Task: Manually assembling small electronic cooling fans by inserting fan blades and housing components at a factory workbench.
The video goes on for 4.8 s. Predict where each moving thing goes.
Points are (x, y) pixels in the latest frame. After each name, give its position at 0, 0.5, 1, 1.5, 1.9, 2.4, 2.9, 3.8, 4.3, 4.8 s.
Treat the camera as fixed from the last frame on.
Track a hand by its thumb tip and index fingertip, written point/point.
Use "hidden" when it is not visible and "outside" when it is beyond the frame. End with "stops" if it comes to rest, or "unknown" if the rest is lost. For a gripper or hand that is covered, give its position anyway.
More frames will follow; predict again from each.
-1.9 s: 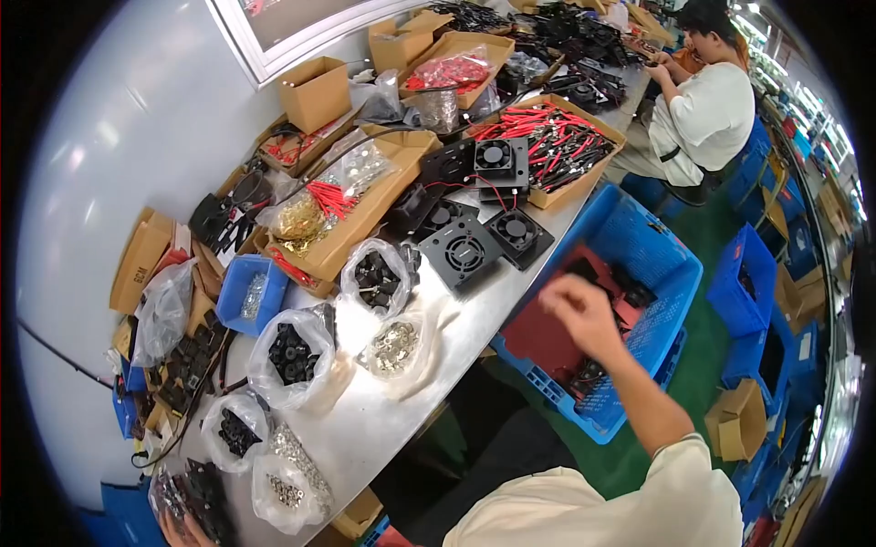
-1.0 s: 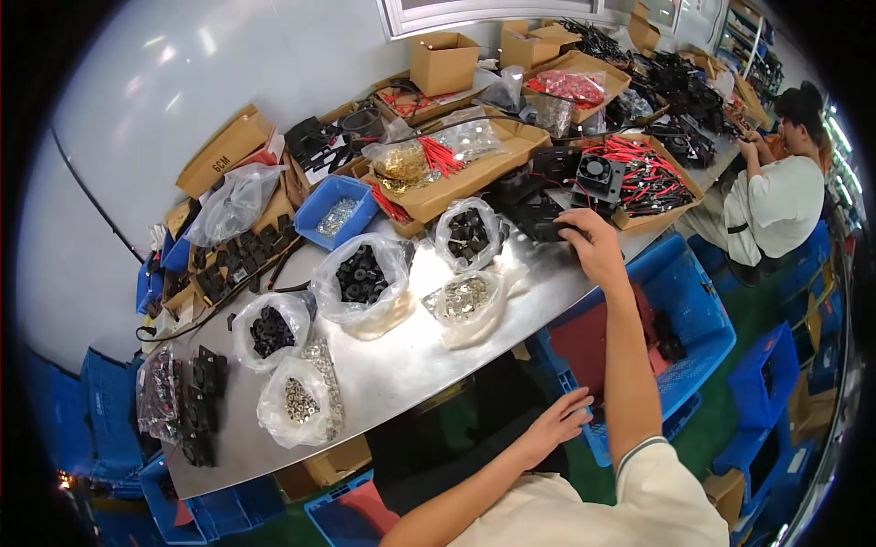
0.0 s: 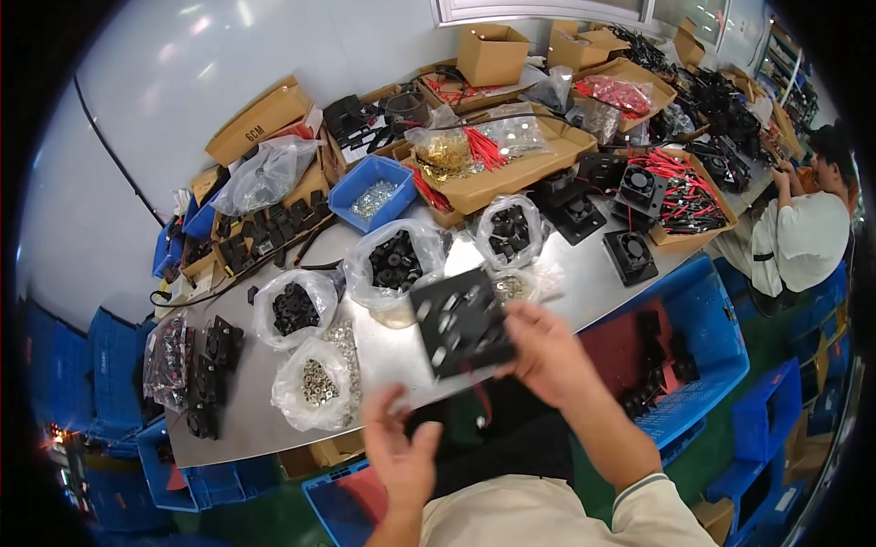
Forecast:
black cooling fan on mounting plate: (463, 323) (417, 362) (425, 356) stops
metal terminal bolt with black knob: hidden hidden hidden (455, 370) (442, 386) (444, 387) (445, 385) (485, 355) (504, 350) (439, 379)
left hand: (444, 423)/(410, 385) (422, 361)/(403, 333) (428, 367)/(409, 342) (444, 387)/(445, 370) (429, 398)/(428, 383) (429, 397)/(431, 383) (431, 395)/(433, 381) (398, 289)/(395, 261) (385, 293)/(387, 274) (417, 389)/(415, 362)
right hand: (508, 317)/(492, 306) (457, 346)/(449, 333) (509, 229)/(511, 215) (459, 378)/(453, 360) (446, 390)/(443, 375) (445, 395)/(443, 378) (444, 397)/(441, 378) (489, 365)/(485, 349) (510, 363)/(502, 341) (453, 384)/(441, 367)

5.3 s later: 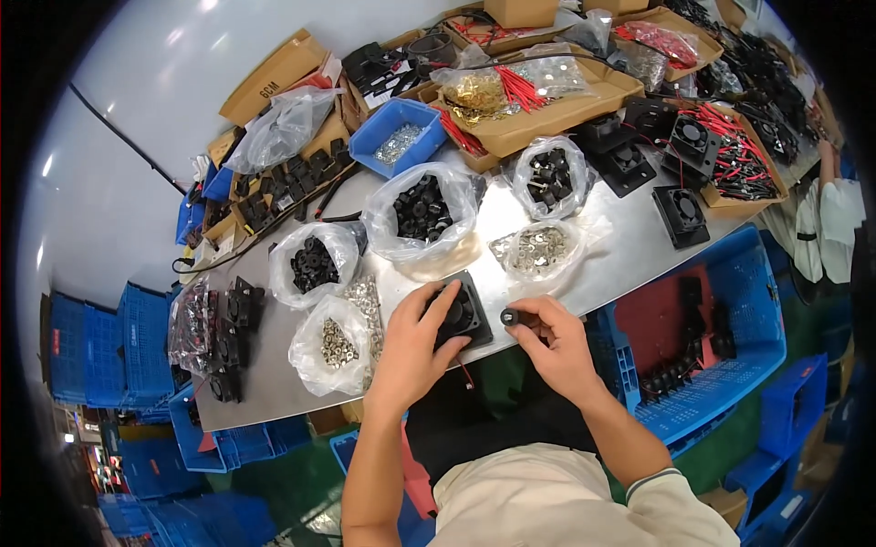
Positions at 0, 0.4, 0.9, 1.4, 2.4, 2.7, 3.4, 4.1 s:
black cooling fan on mounting plate: (458, 313) (467, 312) (434, 302) (439, 328) (451, 315) (451, 321) (454, 316) (452, 314)
metal terminal bolt with black knob: (523, 320) (533, 307) (543, 304) (477, 341) (471, 338) (473, 333) (477, 321) (478, 321)
black plastic bushing: (509, 317) (536, 300) (543, 300) hidden hidden hidden hidden hidden
left hand: (466, 346)/(457, 288) (450, 332)/(499, 305) (432, 321)/(404, 265) (438, 334)/(414, 305) (476, 340)/(424, 288) (478, 332)/(426, 287) (469, 335)/(430, 291) (459, 338)/(424, 293)
right hand: (515, 331)/(510, 310) (533, 317)/(530, 300) (537, 318)/(535, 298) (484, 346)/(476, 327) (480, 363)/(471, 351) (418, 307)/(406, 297) (391, 267)/(383, 256) (512, 271)/(514, 265)

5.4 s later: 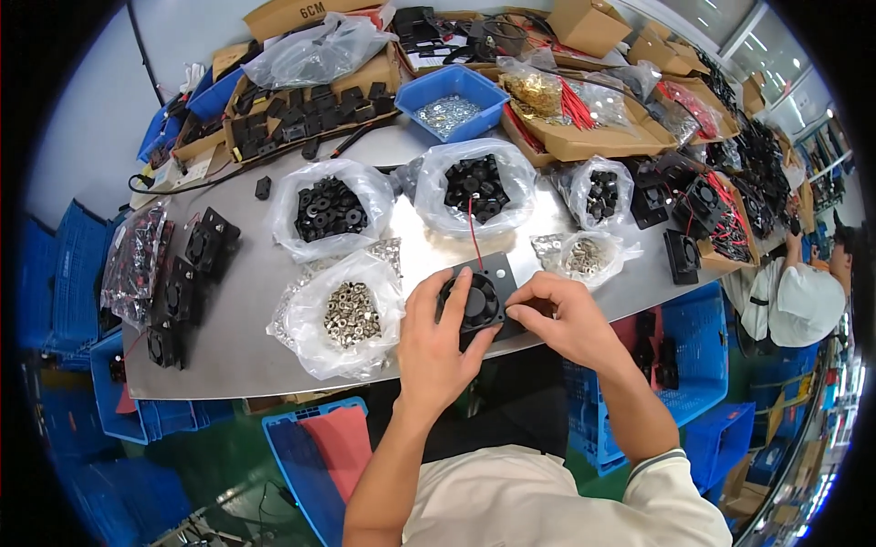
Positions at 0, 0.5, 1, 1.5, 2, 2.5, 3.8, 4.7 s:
small silver nut: hidden hidden hidden (532, 286) (515, 313) stops
right hand: (515, 311)/(512, 308) (377, 338)/(366, 323) (356, 338)/(352, 325) (539, 291)/(526, 279) (523, 319)/(516, 304) stops

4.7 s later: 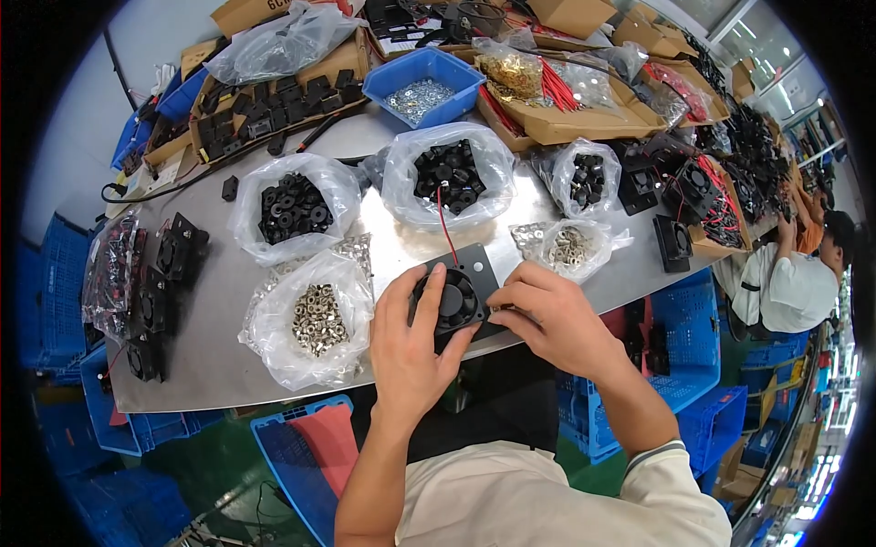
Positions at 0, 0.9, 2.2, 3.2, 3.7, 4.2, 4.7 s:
black cooling fan on mounting plate: (458, 294) (461, 295) (457, 287) (130, 237) hidden hidden hidden
black cooling fan on mounting plate: (673, 242) (673, 242) (673, 242) (673, 242) (673, 242) (669, 238) (709, 156)
left hand: (467, 328)/(442, 268) (459, 325)/(438, 269) (462, 315)/(432, 262) (138, 234)/(127, 206) (553, 404)/(568, 368) (560, 401)/(565, 366) (595, 409)/(604, 418)
right hand: (501, 320)/(497, 303) (505, 341)/(501, 289) (490, 327)/(487, 282) (630, 248)/(625, 235) (668, 206)/(696, 160) (682, 229)/(689, 219) (724, 174)/(708, 148)

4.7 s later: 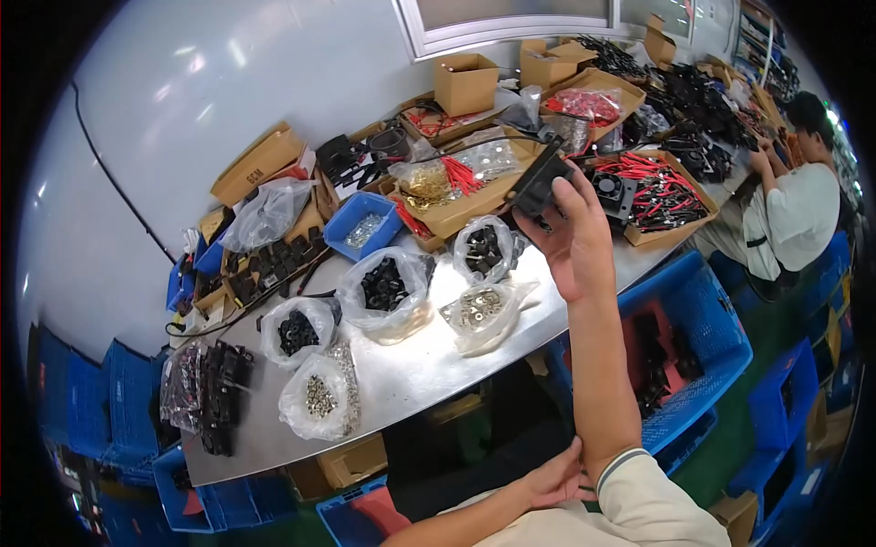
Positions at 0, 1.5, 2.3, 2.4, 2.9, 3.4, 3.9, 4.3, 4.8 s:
black cooling fan on mounting plate: (538, 181) (467, 209) (391, 383) (375, 376) (389, 377) (390, 385) (401, 373) (411, 373) (404, 369)
left hand: (579, 435)/(605, 442) (553, 429)/(558, 413) (399, 415)/(367, 377) (372, 410)/(363, 376) (364, 403)/(374, 373) (367, 411)/(371, 380) (405, 389)/(363, 358) (411, 387)/(374, 363) (475, 398)/(450, 353)
right hand: (559, 185)/(555, 167) (491, 219)/(500, 167) (400, 405)/(387, 338) (408, 377)/(397, 326) (432, 392)/(423, 368) (427, 394)/(415, 368) (446, 362)/(438, 342) (494, 274)/(489, 260) (465, 329)/(462, 304)

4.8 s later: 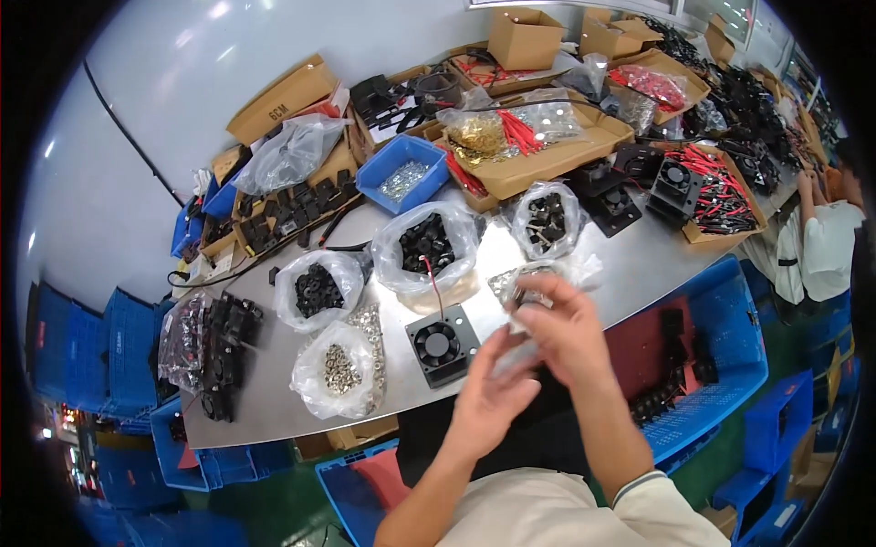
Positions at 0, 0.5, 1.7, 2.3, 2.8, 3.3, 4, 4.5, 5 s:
metal terminal bolt with black knob: (521, 304) (479, 380) (419, 381) (415, 381) (460, 378) (460, 390) (458, 414) (450, 386) (450, 396)
black plastic bushing: hidden hidden hidden (442, 273) (462, 355) (456, 377) (462, 402) (487, 367) (453, 382)
left hand: (527, 387)/(503, 331) (466, 394)/(470, 381) (412, 383)/(419, 373) (420, 392)/(415, 367) (466, 398)/(459, 370) (467, 406)/(458, 383) (461, 428)/(453, 410) (453, 405)/(448, 387) (457, 408)/(446, 390)
right hand: (528, 308)/(526, 278) (485, 390)/(478, 373) (449, 272)/(443, 263) (451, 279)/(439, 265) (474, 363)/(457, 344) (472, 385)/(459, 374) (475, 410)/(462, 392) (500, 376)/(478, 351) (467, 394)/(449, 373)

